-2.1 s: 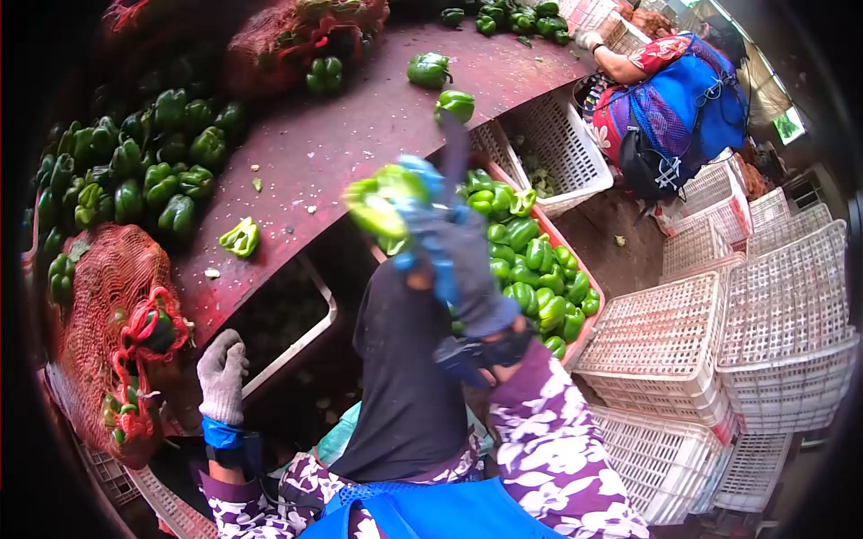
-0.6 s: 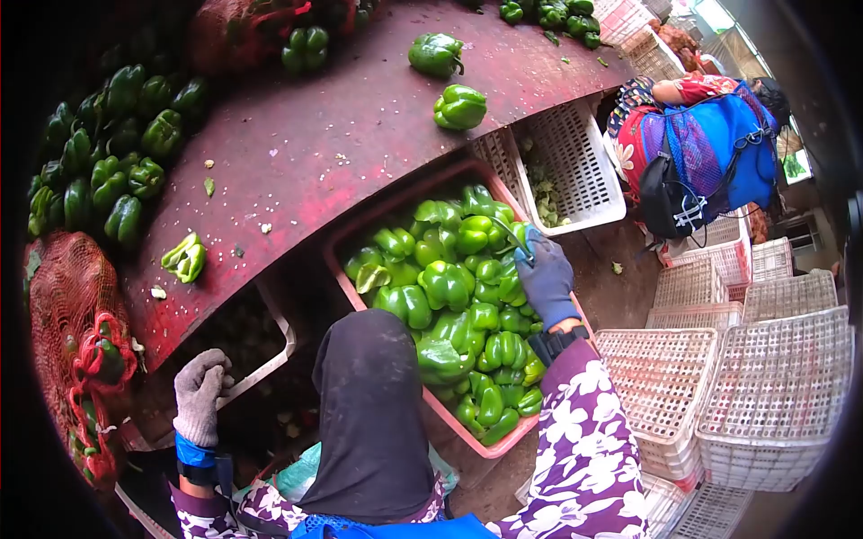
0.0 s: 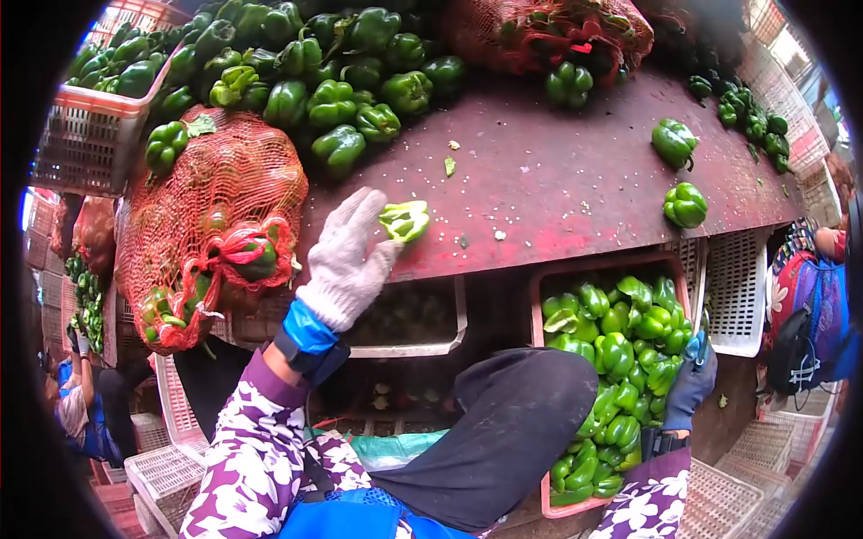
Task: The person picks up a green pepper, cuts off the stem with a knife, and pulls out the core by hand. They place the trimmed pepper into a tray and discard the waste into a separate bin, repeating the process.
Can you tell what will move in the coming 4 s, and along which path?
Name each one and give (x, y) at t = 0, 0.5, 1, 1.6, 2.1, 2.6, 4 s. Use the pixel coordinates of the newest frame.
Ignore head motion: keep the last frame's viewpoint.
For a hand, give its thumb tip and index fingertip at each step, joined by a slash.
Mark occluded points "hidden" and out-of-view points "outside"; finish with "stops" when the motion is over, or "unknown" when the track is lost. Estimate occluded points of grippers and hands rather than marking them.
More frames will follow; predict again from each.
curved knife: (703, 330) (649, 299) (706, 476) (677, 478) (624, 395) (702, 385) (409, 247)
small cut green pepper piece: (405, 221) (494, 262) (664, 465) (647, 461) hidden hidden hidden
green bell pepper: (338, 148) (338, 148) (338, 148) (338, 148) (350, 143) (370, 165) (396, 238)
left hand: (382, 238)/(377, 199) (482, 252)/(503, 233) (497, 351)/(524, 324) (449, 253)/(457, 237) (360, 161)/(344, 119) (374, 186)/(347, 129) (357, 220)/(351, 223)
right hand: (693, 347)/(703, 337) (606, 336)/(625, 300) (687, 462)/(702, 450) (673, 468)/(682, 450) (613, 386)/(597, 361) (675, 373)/(666, 341) (397, 278)/(418, 276)

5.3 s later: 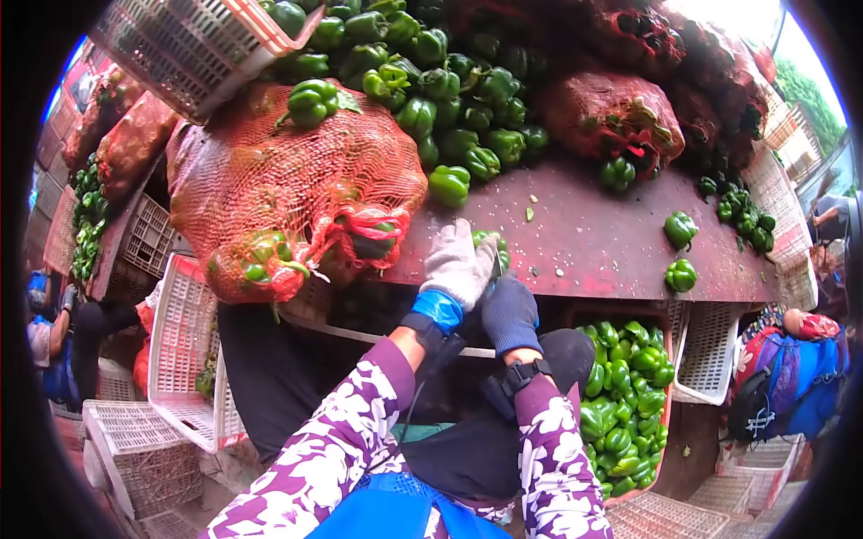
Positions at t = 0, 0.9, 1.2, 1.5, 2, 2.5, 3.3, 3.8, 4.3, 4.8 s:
curved knife: (496, 264) (495, 268) (516, 259) (535, 248) (605, 266) (643, 415) (534, 301) (521, 303) (516, 302) (510, 307)
green bell pepper: (488, 252) (489, 256) (472, 262) (477, 258) (466, 269) (470, 273) (515, 324) (516, 344) (505, 327) (490, 343)
green pepper half: hidden hidden (502, 251) (506, 249) (562, 241) (638, 403) hidden hidden hidden hidden
left hand: (489, 239)/(460, 223) (480, 246)/(466, 229) (459, 253)/(458, 234) (463, 248)/(464, 233) (442, 253)/(448, 243) (448, 255)/(454, 236) (484, 304)/(487, 277) (481, 323)/(498, 285) (489, 327)/(482, 298) (475, 341)/(468, 317)
right hand: (491, 288)/(503, 287) (488, 285)/(493, 289) (500, 277)/(497, 285) (515, 257)/(511, 271) (571, 263)/(571, 267) (632, 425)/(651, 408) (516, 323)/(503, 303) (520, 321)/(492, 336) (493, 333)/(490, 310) (495, 352)/(481, 327)

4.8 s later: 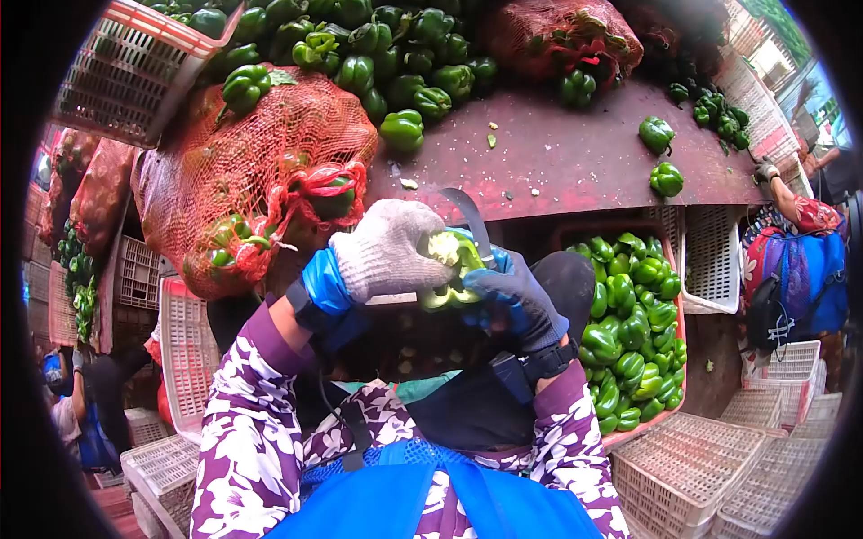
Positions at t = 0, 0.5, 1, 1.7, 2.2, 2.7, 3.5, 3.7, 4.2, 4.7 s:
curved knife: (476, 229) (490, 218) (493, 225) (502, 223) (552, 213) (690, 286) (672, 313) (695, 296) (609, 205) (440, 268)
green bell pepper: (452, 265) (452, 245) (460, 249) (454, 264) (493, 234) (677, 277) hidden hidden hidden hidden
pale pepper core: (442, 248) (439, 231) (445, 247) (429, 250) (399, 201) (423, 184) (419, 175) hidden hidden hidden
green bell pepper: (402, 131) (402, 131) (402, 131) (402, 131) (402, 131) (402, 131) (398, 123) (420, 142) (417, 270) (397, 323)
left hand: (446, 272)/(435, 249) (456, 244)/(443, 238) (458, 256)/(447, 238) (461, 268)/(458, 255) (423, 204)/(420, 193) (439, 193)/(430, 161) (421, 134)/(413, 109) (432, 155)/(433, 126) (425, 286)/(413, 245) (401, 339)/(390, 315)
right hand: (469, 279)/(452, 258) (471, 238)/(476, 221) (458, 262)/(474, 244) (470, 261)/(471, 243) (511, 236)/(512, 223) (668, 290)/(689, 277) (656, 302)/(656, 290) (675, 284)/(670, 267) (564, 219)/(556, 203) (443, 285)/(448, 283)

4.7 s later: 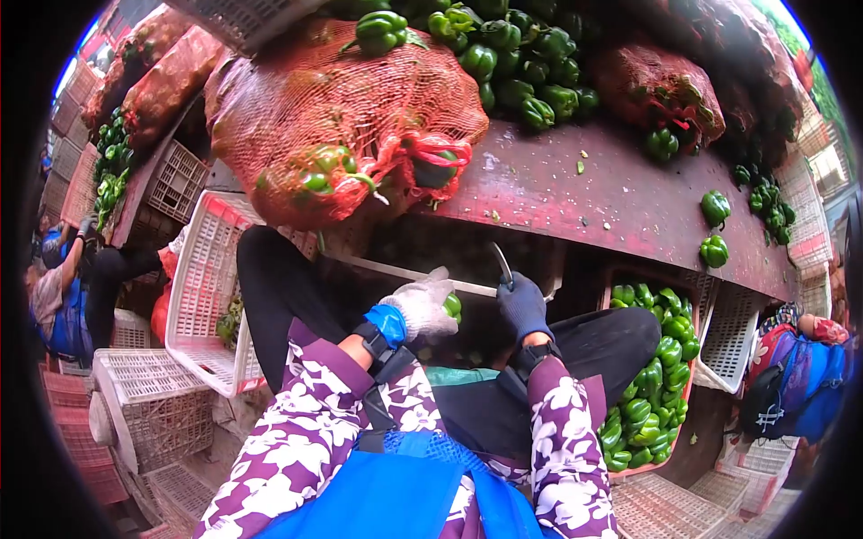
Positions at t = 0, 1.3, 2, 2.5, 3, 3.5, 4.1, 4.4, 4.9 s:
curved knife: (504, 268) (542, 218) (535, 225) (524, 229) (521, 236) (536, 216) (574, 202) (592, 214) (619, 233)
green bell pepper: (448, 307) (524, 204) (525, 206) (526, 207) (525, 209) (526, 205) (530, 205) (552, 208) (577, 220)
green pepper half: hidden hidden hidden hidden hidden hidden (498, 205) (514, 199) (539, 179)
pale pepper core: hidden hidden hidden hidden hidden hidden (528, 202) (546, 204) (572, 216)
white plastic waste crate: (438, 259) (468, 293) stops
left hand: (452, 324)/(446, 298) (525, 197)/(513, 173) (527, 203)/(509, 178) (528, 202)/(512, 177) (533, 207)/(517, 178) (505, 204)/(506, 179) (501, 195)/(500, 171) (515, 178)/(515, 166) (553, 181)/(551, 141)
right hand: (503, 285)/(506, 284) (526, 232)/(528, 240) (518, 235)/(519, 246) (518, 232)/(520, 244) (512, 235)/(514, 242) (522, 229)/(519, 241) (551, 207)/(574, 200) (563, 213)/(567, 213) (587, 228)/(591, 229)

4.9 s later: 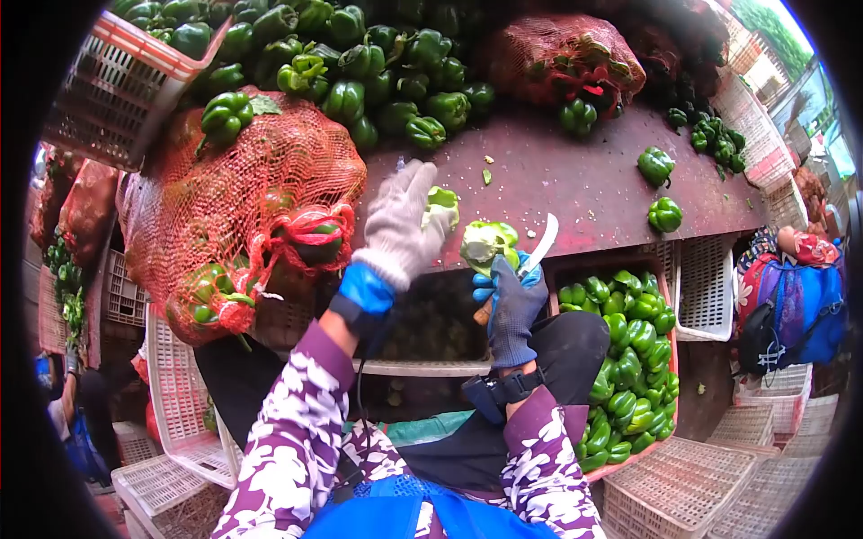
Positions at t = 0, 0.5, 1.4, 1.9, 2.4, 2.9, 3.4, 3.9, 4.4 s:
curved knife: (539, 248) (468, 271) (442, 284) (403, 308) (457, 298) (543, 320) (618, 446) (629, 434) (623, 439)
green bell pepper: (488, 247) (438, 277) (417, 302) (393, 316) (405, 320) (475, 321) (596, 460) hidden hidden
pale pepper core: (479, 245) (421, 274) hidden hidden (383, 328) (362, 310) hidden hidden hidden
left hand: (446, 215)/(431, 172) (443, 290)/(438, 259) (405, 316)/(395, 288) (381, 324)/(372, 301) (398, 334)/(394, 304) (370, 320)/(364, 279) (398, 340)/(406, 326) (409, 347)/(417, 338) (433, 231)/(437, 201)
right hand: (498, 255)/(507, 252) (441, 306)/(449, 259) (408, 322)/(418, 294) (399, 339)/(395, 307) (419, 345)/(420, 309) (495, 349)/(499, 320) (604, 468)/(626, 450) (625, 432)/(642, 425) (618, 437)/(630, 430)

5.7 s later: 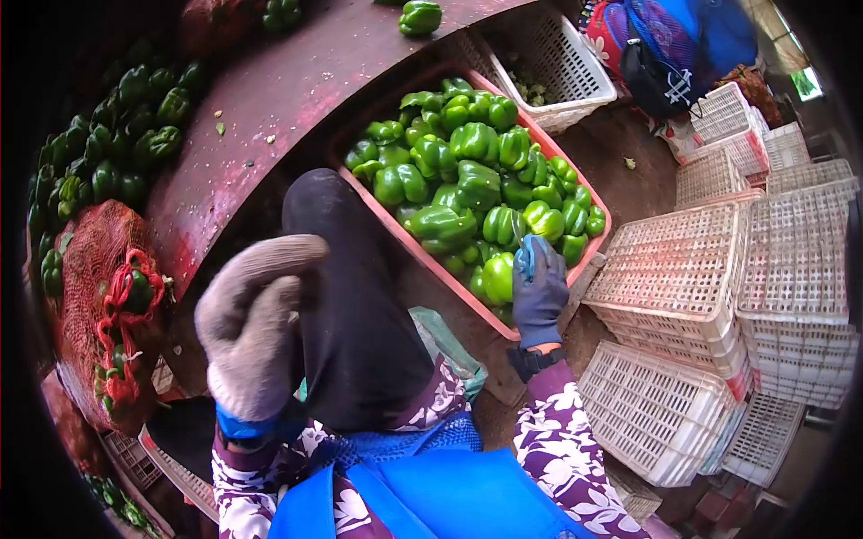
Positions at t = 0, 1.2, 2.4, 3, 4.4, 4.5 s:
curved knife: (527, 253) (500, 239) (182, 234) (180, 254) hidden hidden
green bell pepper: (163, 143) (164, 138) (182, 274) (172, 289) (222, 276) (218, 274)
green pepper half: hidden hidden hidden (143, 304) (201, 183) (300, 191)
left hand: (285, 280)/(306, 249) (167, 130)/(148, 135) (184, 290)/(150, 266) (162, 292)/(145, 283) (199, 220)/(199, 132) (219, 260)/(225, 166)
right hand: (519, 261)/(533, 238) (493, 243)/(501, 226) (175, 272)/(179, 254) (178, 315)/(179, 279) (226, 269)/(230, 246) (230, 274)/(231, 256)

